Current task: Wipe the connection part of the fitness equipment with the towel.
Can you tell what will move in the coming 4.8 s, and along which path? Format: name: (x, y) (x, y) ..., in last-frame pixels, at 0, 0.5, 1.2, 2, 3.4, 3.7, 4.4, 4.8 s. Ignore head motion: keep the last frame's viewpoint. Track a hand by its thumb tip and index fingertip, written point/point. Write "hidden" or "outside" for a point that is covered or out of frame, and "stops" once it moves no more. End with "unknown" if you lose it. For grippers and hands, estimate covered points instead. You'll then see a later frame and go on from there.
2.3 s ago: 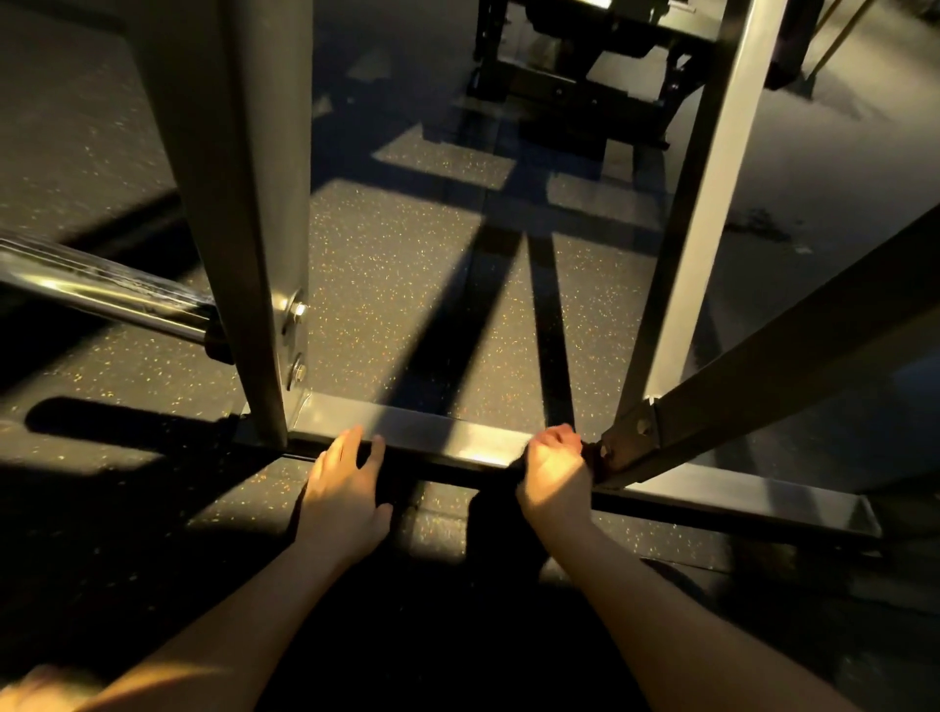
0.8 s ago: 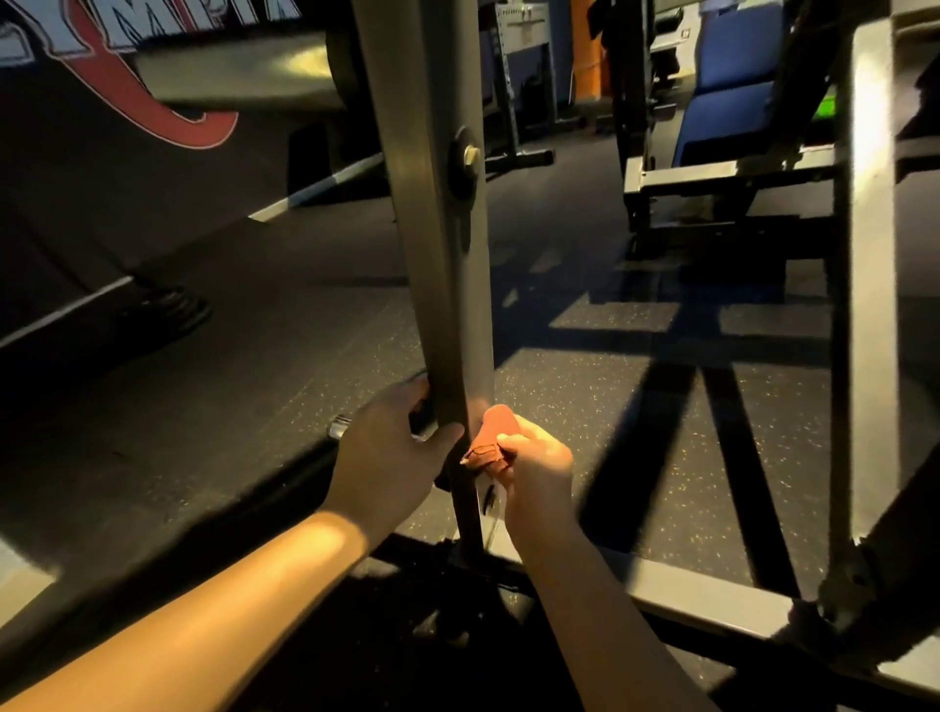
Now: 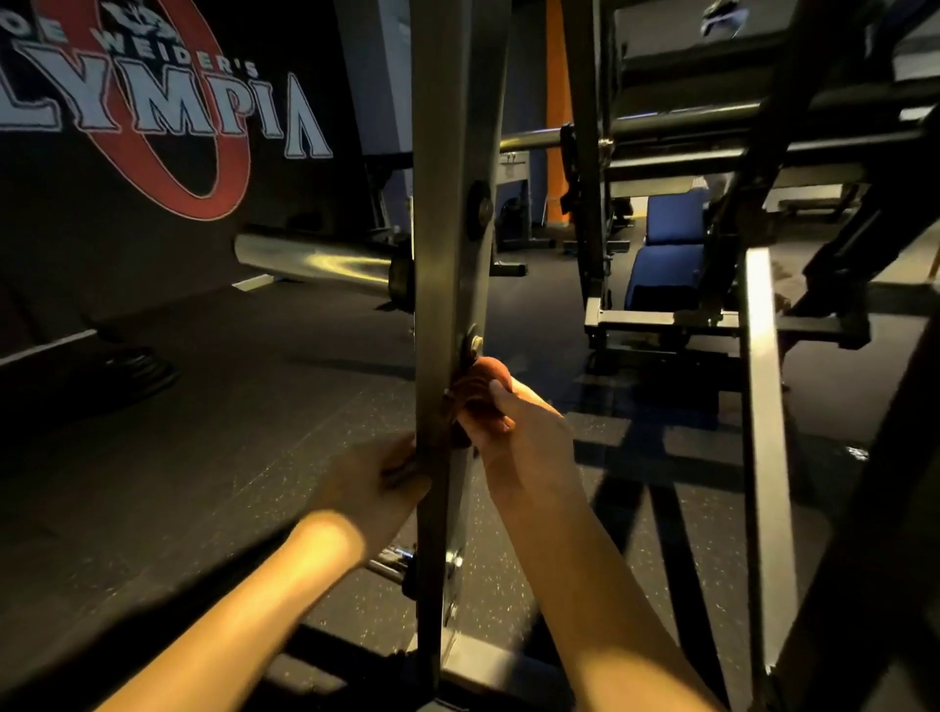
reddish-brown towel: (480, 388) (485, 289) (505, 52) outside hidden outside (874, 460) (793, 636)
left hand: (427, 471)/(440, 443) (415, 309)/(413, 220) (431, 248)/(436, 239) outside unknown
right hand: (489, 391)/(476, 377) (490, 247)/(488, 241) (499, 12)/outside outside outside outside outside (918, 622)/(882, 658)

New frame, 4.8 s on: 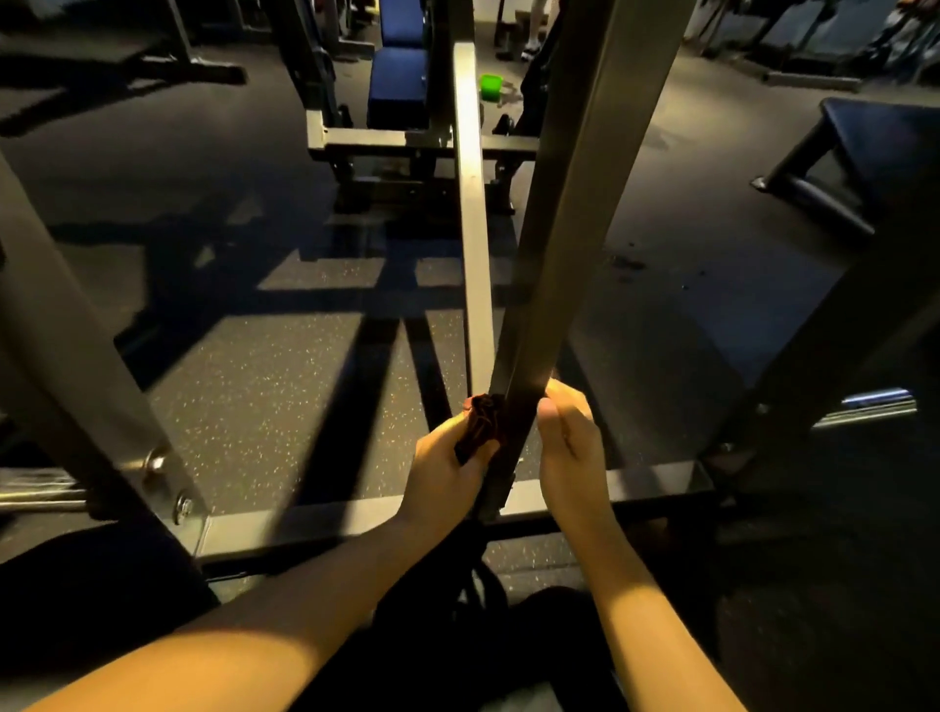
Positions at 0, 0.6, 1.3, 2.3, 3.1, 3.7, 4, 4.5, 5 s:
reddish-brown towel: (482, 421) (489, 507) (527, 458) (572, 325) outside hidden hidden hidden hidden
left hand: (491, 439)/(495, 428) (481, 522)/(502, 489) (545, 367)/(534, 306) (576, 324)/(555, 265) (664, 12)/outside unknown
right hand: (548, 387)/(527, 420) (527, 477)/(499, 494) (543, 456)/(529, 434) (573, 327)/(555, 308) outside unknown

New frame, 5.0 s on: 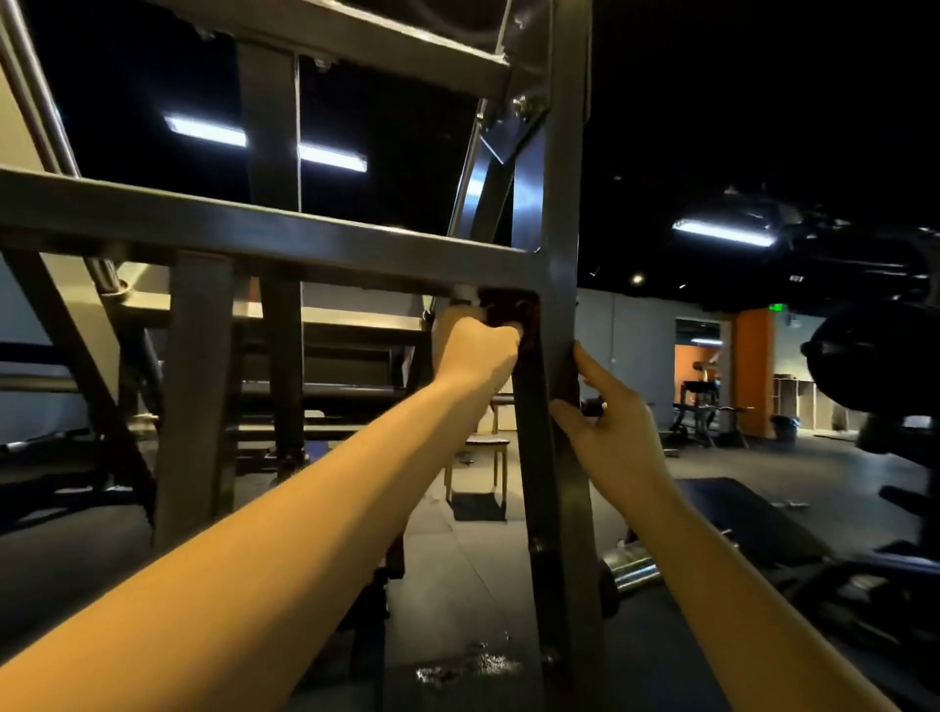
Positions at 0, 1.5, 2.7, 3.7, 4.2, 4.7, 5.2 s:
reddish-brown towel: (507, 313) (540, 648) outside outside outside outside outside
left hand: (510, 335)/(509, 336) (546, 671)/(552, 673) outside outside outside outside outside
right hand: (559, 399)/(574, 334) (585, 636)/(608, 580) outside outside outside outside outside

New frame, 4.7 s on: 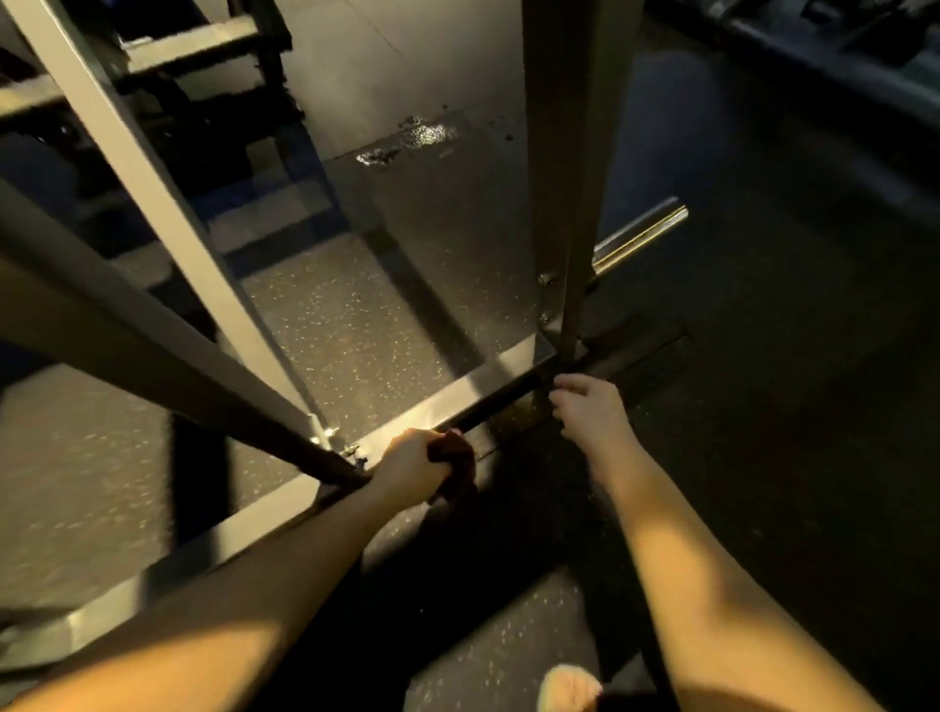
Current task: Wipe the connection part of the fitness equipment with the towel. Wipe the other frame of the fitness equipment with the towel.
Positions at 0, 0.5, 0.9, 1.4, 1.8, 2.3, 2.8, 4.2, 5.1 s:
reddish-brown towel: (454, 464) (663, 561) hidden hidden hidden hidden hidden hidden hidden
left hand: (449, 466)/(454, 466) (663, 592)/(682, 510) unknown
right hand: (553, 398)/(550, 375) (726, 466)/(673, 501) unknown

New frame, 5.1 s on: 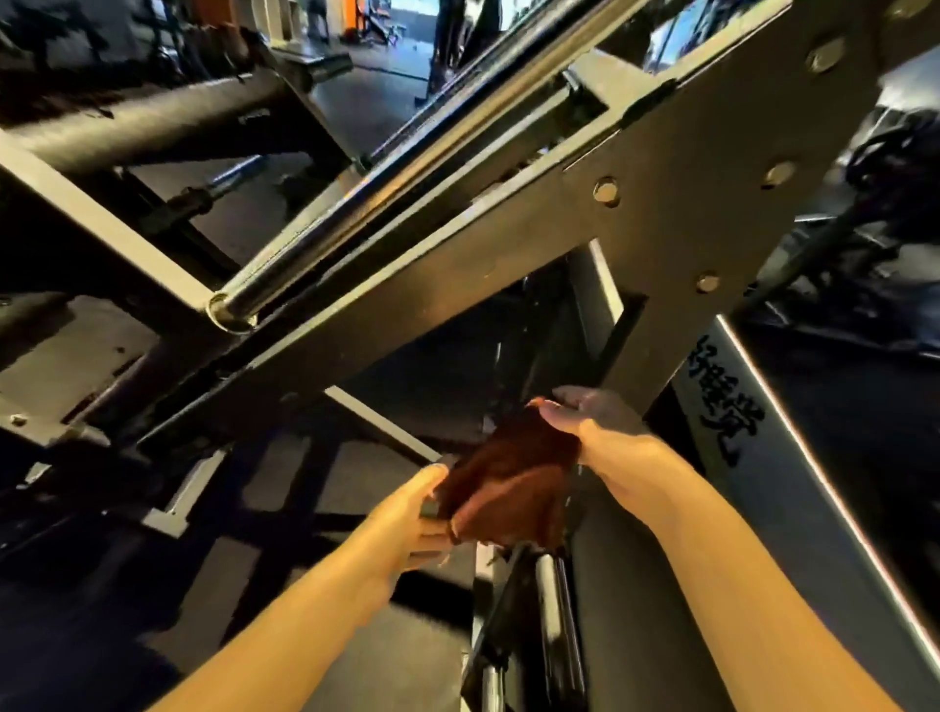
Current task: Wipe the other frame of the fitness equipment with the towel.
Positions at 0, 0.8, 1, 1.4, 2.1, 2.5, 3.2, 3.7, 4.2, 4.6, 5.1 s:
reddish-brown towel: (511, 482) (561, 509) (558, 489) (547, 449) (475, 470) (456, 498) (524, 467) (606, 460) (679, 378) (694, 266) (659, 187)
left hand: (450, 471)/(467, 495) (503, 481)/(507, 480) (495, 438)/(491, 430) (495, 418)/(498, 378) (433, 407)/(427, 405) (496, 439)/(492, 436) (512, 451)/(517, 459) (590, 421)/(599, 420) (683, 339)/(652, 352) (680, 278)/(670, 250) (583, 202)/(583, 163)
right hand: (534, 406)/(527, 401) (639, 449)/(619, 432) (650, 457)/(639, 455) (631, 443)/(641, 386) (562, 454)/(552, 457) (514, 451)/(487, 463) (569, 456)/(535, 449) (623, 445)/(620, 408) (779, 363)/(746, 364) (703, 277)/(716, 250) (651, 189)/(684, 162)

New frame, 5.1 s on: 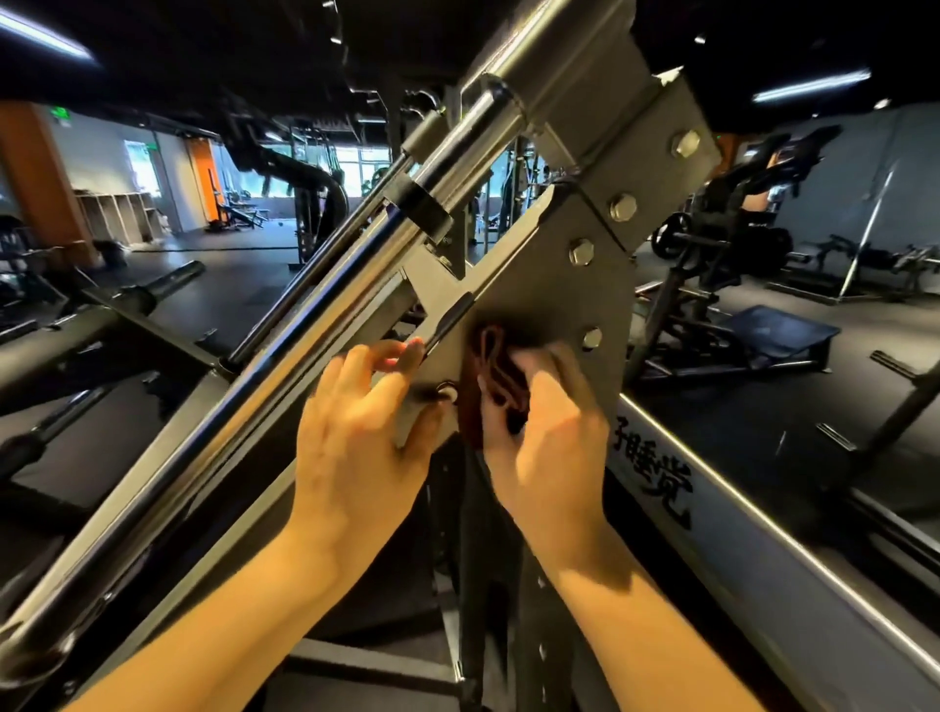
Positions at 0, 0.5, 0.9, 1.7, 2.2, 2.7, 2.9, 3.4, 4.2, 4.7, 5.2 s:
reddish-brown towel: (495, 382) (513, 405) (482, 455) (574, 478) (542, 502) (536, 544) (546, 567) (540, 619) (534, 646) (540, 690) (534, 645)
left hand: (431, 409)/(418, 374) (434, 405)/(416, 366) (436, 402)/(405, 356) (518, 472)/(459, 372) (528, 448)/(480, 366) (523, 449)/(481, 363) (523, 449)/(480, 364) (511, 560)/(489, 517) (523, 549)/(508, 509) (527, 548)/(508, 518) (525, 557)/(507, 524)
right hand: (489, 386)/(509, 353) (514, 424)/(516, 398) (491, 466)/(486, 435) (590, 457)/(601, 455) (556, 484)/(566, 480) (549, 520)/(557, 519) (552, 537)/(560, 534) (553, 583)/(561, 577) (542, 609)/(549, 601) (552, 651)/(561, 646) (547, 628)/(561, 631)

